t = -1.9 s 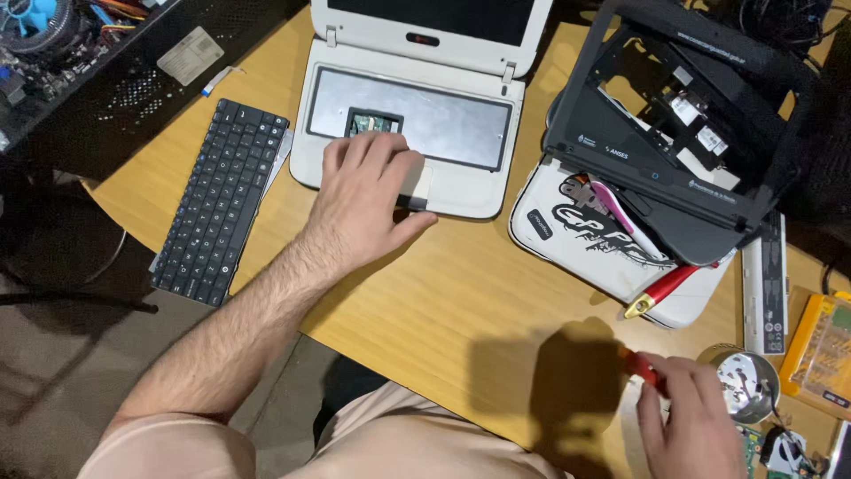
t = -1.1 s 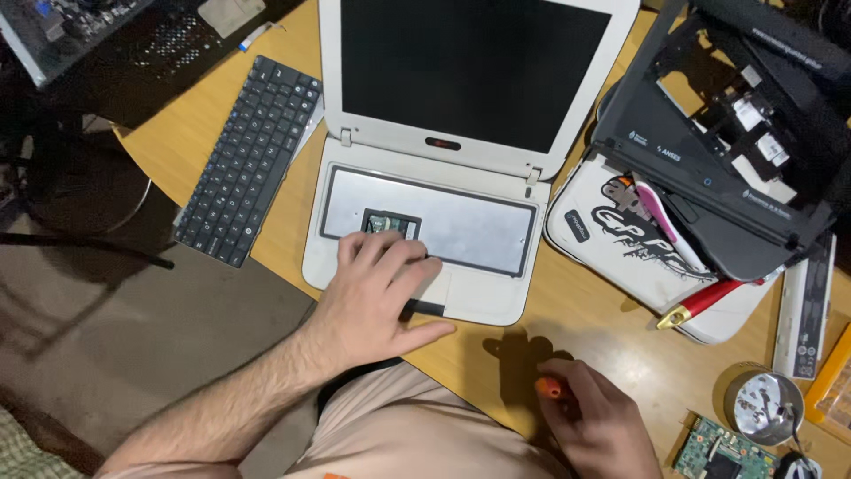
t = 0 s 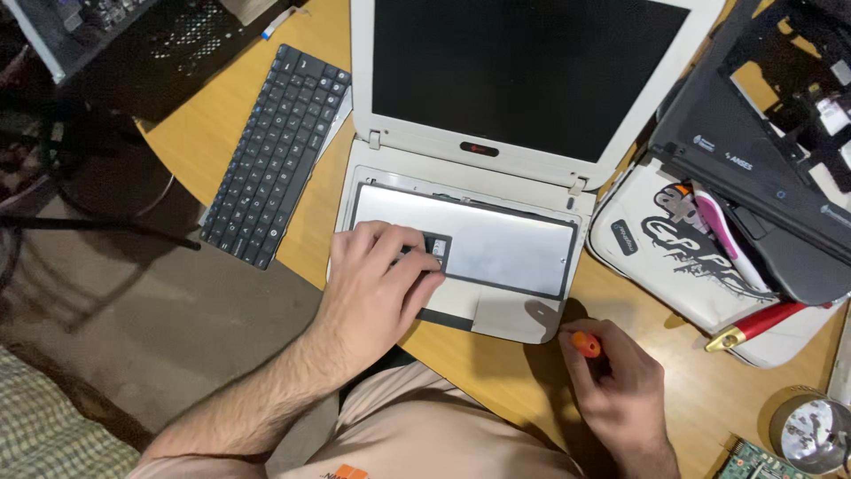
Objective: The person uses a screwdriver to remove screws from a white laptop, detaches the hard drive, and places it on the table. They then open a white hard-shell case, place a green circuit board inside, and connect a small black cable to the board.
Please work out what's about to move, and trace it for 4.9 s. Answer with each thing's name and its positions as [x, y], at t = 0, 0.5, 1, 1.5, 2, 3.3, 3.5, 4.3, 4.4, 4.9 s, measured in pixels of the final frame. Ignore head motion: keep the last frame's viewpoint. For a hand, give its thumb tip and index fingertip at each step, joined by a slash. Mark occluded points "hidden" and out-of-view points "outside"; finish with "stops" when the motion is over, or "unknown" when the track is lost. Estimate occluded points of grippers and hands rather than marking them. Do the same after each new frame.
white laptop: [481, 140] [481, 140] [481, 140] [481, 140] [480, 144] [618, 273] stops
orange-red screwdriver: [585, 345] [608, 343] [612, 337] [596, 335] [581, 302] [759, 466] [757, 449] [704, 420] [700, 426] [702, 412]
grey metal cover plate: [465, 241] [456, 285] [289, 146] [296, 120] [285, 124] stops
left hand: [440, 276]/[433, 268] [432, 314]/[423, 315] [267, 212]/[250, 227] [301, 171]/[291, 160] [372, 183]/[349, 114] [594, 451]/[623, 408] [612, 451]/[638, 401] [612, 452]/[643, 400] [615, 453]/[645, 400] [607, 453]/[642, 402]
right hand: [571, 342]/[573, 334] [588, 341]/[577, 323] [590, 335]/[581, 325] [576, 336]/[574, 311] [539, 313]/[562, 280] [728, 459]/[707, 447] [748, 440]/[742, 402] [686, 408]/[713, 393] [671, 401]/[717, 390] [672, 413]/[735, 425]

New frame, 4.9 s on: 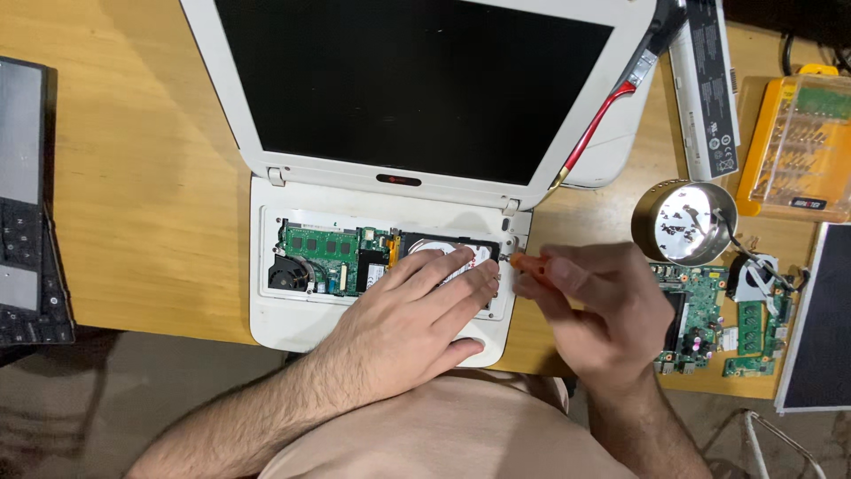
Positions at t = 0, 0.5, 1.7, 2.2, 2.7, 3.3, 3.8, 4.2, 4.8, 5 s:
orange-red screwdriver: [535, 266] [541, 266] [553, 264] [571, 272] [578, 271] [576, 274] [575, 278] [559, 274] [555, 261] [545, 277]
left hand: [483, 346]/[491, 282] [483, 349]/[490, 281] [486, 342]/[493, 281] [489, 338]/[493, 282] [466, 251]/[493, 249] [490, 255]/[491, 254] [489, 257]/[492, 253] stops
right hand: [519, 279]/[556, 266] [570, 272]/[549, 257] [529, 278]/[575, 240] [557, 266]/[575, 207] [576, 267]/[583, 221] [566, 273]/[575, 248] [561, 273]/[570, 261] [526, 269]/[554, 244] [535, 271]/[567, 227] [500, 274]/[529, 272]

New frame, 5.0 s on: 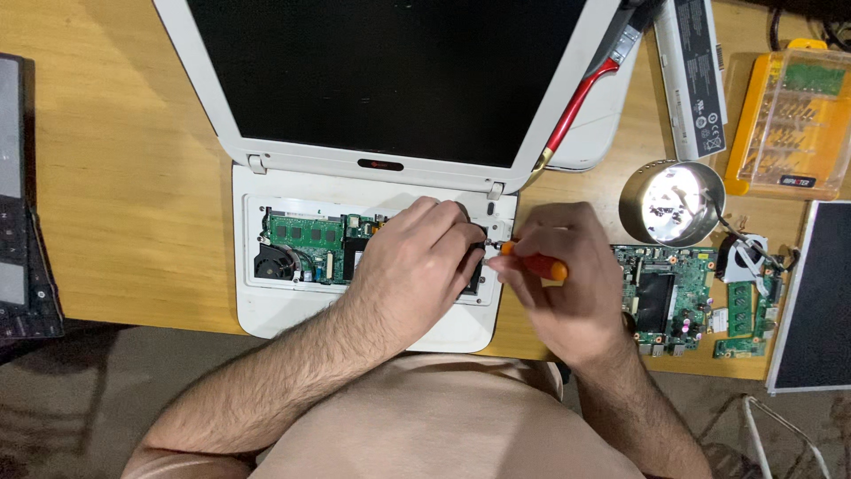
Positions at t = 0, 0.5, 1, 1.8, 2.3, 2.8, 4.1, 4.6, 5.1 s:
orange-red screwdriver: [532, 261] [532, 257] [520, 256] [567, 268] [577, 275] [569, 354] [559, 342] [585, 328] [548, 303]
tiny dark screw: hidden hidden hidden [488, 240] [491, 245] hidden [601, 244] hidden hidden
left hand: [479, 247]/[474, 237] [479, 243]/[470, 240] [477, 245]/[469, 245] [478, 246]/[473, 240] [479, 240]/[482, 241] [542, 255]/[562, 246] [548, 222]/[566, 243] [548, 230]/[561, 207] [462, 325]/[466, 291]
right hand: [487, 258]/[516, 256] [513, 259]/[531, 255] [490, 267]/[518, 245] [544, 266]/[567, 245] [547, 271]/[588, 253] [536, 340]/[572, 334] [529, 332]/[554, 327] [553, 329]/[588, 309] [521, 294]/[542, 284]

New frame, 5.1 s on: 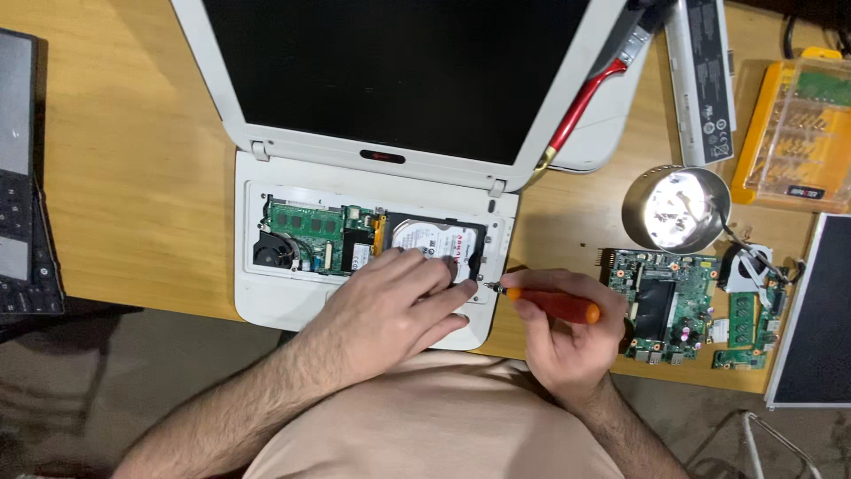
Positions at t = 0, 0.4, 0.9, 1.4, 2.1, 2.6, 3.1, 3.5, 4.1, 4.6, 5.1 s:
orange-red screwdriver: [549, 303] [537, 303] [509, 305] [520, 294] [517, 295] [509, 302] [513, 296] [507, 297] [528, 300] [575, 302] [610, 355]
tiny dark screw: hidden hidden hidden hidden hidden hidden hidden hidden [480, 276] [484, 284] [523, 267]
left hand: [462, 322]/[467, 288] [462, 325]/[468, 289] [464, 325]/[471, 288] [461, 326]/[467, 289] [464, 327]/[471, 288] [463, 326]/[469, 293] [463, 326]/[470, 289] [464, 323]/[469, 290] [467, 324]/[470, 291] [481, 290]/[473, 277] [526, 275]/[545, 262]
right hand: [522, 293]/[543, 284] [506, 288]/[507, 284] [487, 306]/[507, 326] [508, 308]/[561, 300] [536, 315]/[551, 301] [490, 323]/[510, 327] [549, 323]/[528, 311] [518, 349]/[525, 320] [518, 294]/[515, 280] [596, 308]/[602, 287] [623, 366]/[626, 343]

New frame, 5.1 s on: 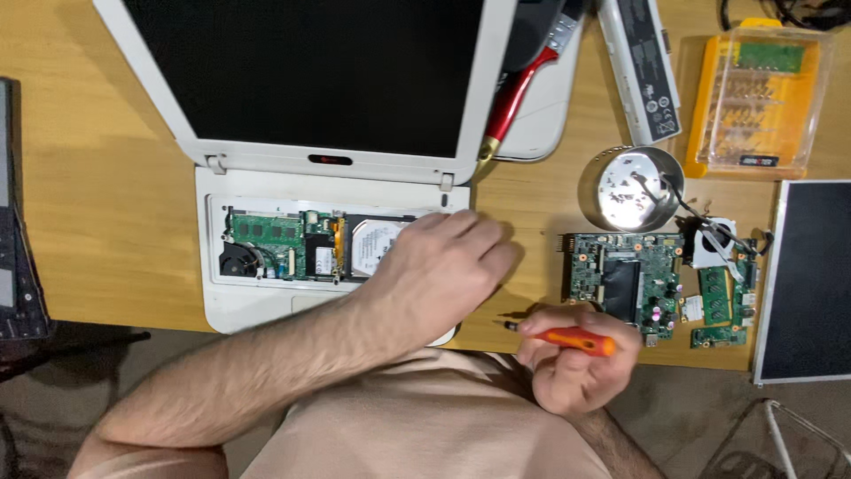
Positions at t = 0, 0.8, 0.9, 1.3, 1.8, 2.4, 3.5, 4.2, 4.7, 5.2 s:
orange-red screwdriver: [566, 338] [564, 334] [575, 335] [551, 304] [467, 262] [403, 229] [393, 248] [402, 242] [381, 203] [374, 214]
tiny dark screw: [484, 260] [542, 230] stops
left hand: [489, 267]/[505, 253] [501, 240]/[524, 231] [502, 282]/[521, 269] [395, 333]/[368, 331] [325, 283]/[296, 276] [326, 269]/[312, 237] [321, 265]/[311, 234] [321, 265]/[313, 233] [326, 265]/[312, 231] [335, 270]/[317, 239]
right hand: [580, 348]/[581, 325] [576, 346]/[568, 316] [587, 349]/[578, 313] [516, 302]/[538, 289] [435, 262]/[467, 268] [390, 225]/[382, 224] [356, 242]/[390, 239] [368, 235]/[402, 234] [352, 219]/[399, 183] [354, 226]/[379, 193]

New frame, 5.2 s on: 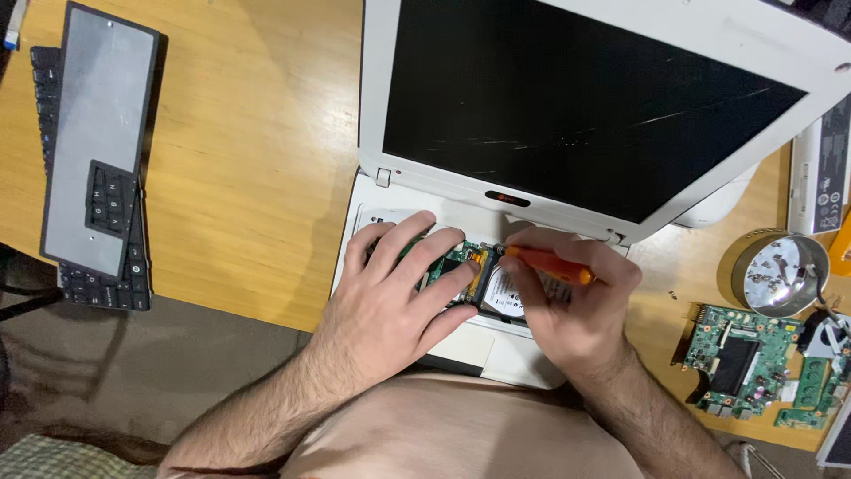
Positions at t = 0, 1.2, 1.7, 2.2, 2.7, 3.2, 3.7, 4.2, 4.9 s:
orange-red screwdriver: [545, 262] [528, 264] [518, 253] [517, 250] [520, 265] [531, 256] [527, 262] [527, 275] [535, 285]
left hand: [477, 304]/[467, 270] [486, 318]/[470, 275] [486, 320]/[475, 265] [482, 312]/[466, 260] [478, 308]/[463, 260] [497, 331]/[481, 253] [484, 279]/[485, 229] [489, 268]/[495, 252] [486, 263]/[491, 257]
right hand: [506, 263]/[570, 249] [505, 260]/[531, 233] [513, 260]/[496, 237] [521, 266]/[523, 239] [504, 269]/[520, 259] [547, 267]/[554, 256] [563, 269]/[529, 250] [536, 290]/[548, 259] [557, 314]/[547, 276]

